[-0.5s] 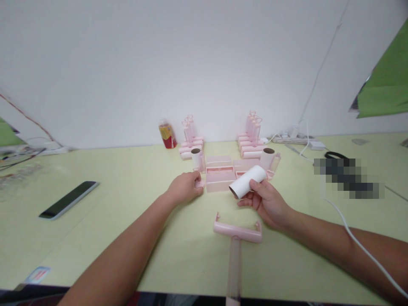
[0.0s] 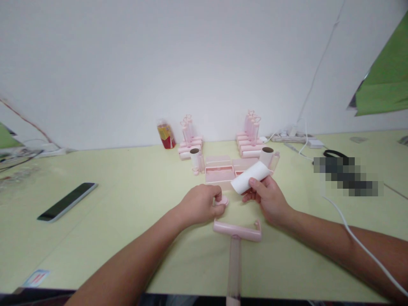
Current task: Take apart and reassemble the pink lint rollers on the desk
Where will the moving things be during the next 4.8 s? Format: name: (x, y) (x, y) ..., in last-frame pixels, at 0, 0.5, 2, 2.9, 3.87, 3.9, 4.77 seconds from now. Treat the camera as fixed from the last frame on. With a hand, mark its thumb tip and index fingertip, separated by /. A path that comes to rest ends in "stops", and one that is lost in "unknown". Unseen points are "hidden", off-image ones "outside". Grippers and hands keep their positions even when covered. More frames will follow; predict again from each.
white lint paper roll: (250, 178) (246, 179) (200, 178) (193, 175) stops
pink roller frame: (237, 230) (237, 230) (237, 230) (235, 231) (236, 213) (236, 213) (241, 236)
translucent pink roller handle: (235, 267) (235, 267) (235, 267) (238, 268) (217, 203) (217, 203) (225, 225)
left hand: (225, 206)/(219, 204) (227, 205)/(222, 201) (202, 173)/(187, 153) (186, 167)/(175, 158) (227, 211)/(231, 207) (227, 211)/(231, 206) (241, 241)/(237, 243)
right hand: (249, 180)/(249, 177) (246, 180)/(248, 178) (237, 209)/(228, 189) (238, 241)/(247, 239) (238, 215)/(236, 209) (239, 217)/(236, 212) (241, 235)/(229, 235)

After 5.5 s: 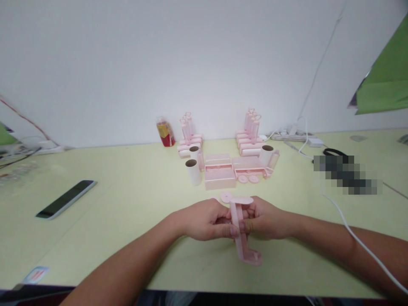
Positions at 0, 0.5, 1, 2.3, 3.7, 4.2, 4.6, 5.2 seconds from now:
pink roller frame: (240, 230) (240, 236) (240, 232) (244, 205) (222, 189) stops
translucent pink roller handle: (224, 221) (225, 224) (225, 220) (205, 188) (205, 190) (209, 192) stops
left hand: (240, 238)/(227, 237) (241, 242)/(225, 241) (240, 239)/(221, 233) (221, 199)/(205, 201) (210, 199)/(205, 190) (214, 203)/(206, 193) (214, 200)/(206, 194) (214, 199)/(205, 194)
right hand: (239, 231)/(223, 223) (240, 239)/(233, 233) (235, 236)/(221, 224) (241, 199)/(235, 194) (238, 193)/(238, 196) (233, 201)/(239, 197) (234, 199)/(238, 195) (232, 200)/(238, 192)

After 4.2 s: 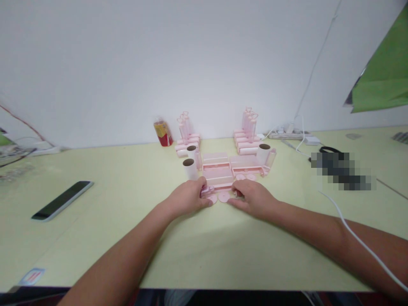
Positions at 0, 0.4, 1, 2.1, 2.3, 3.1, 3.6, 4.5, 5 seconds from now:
translucent pink roller handle: (207, 191) (206, 192) (205, 190) (242, 197) (247, 206) (243, 184) (200, 173) (198, 177) (197, 173)
small pink handle plug: hidden hidden hidden hidden (221, 211) (181, 179) (186, 190) (192, 187) (192, 184)
left hand: (212, 202)/(204, 193) (212, 199)/(203, 193) (211, 198)/(203, 193) (235, 210)/(224, 209) (243, 226)/(230, 219) (186, 184)/(184, 184) (187, 189)/(186, 180) (192, 190)/(187, 171) (183, 148)/(175, 147)
right hand: (231, 200)/(237, 196) (232, 198)/(236, 194) (229, 199)/(235, 191) (241, 198)/(245, 208) (241, 211)/(247, 218) (236, 184)/(240, 183) (193, 177)/(201, 174) (201, 184)/(205, 178) (231, 203)/(228, 202)

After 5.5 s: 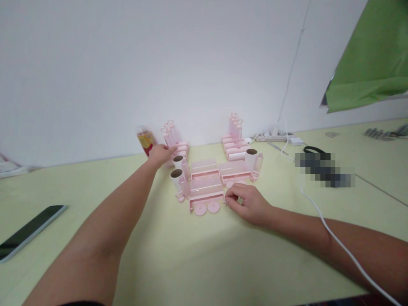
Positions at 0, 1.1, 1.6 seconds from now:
right hand: (230, 199)/(229, 204) (233, 187)/(233, 192) (257, 161)/(256, 166)

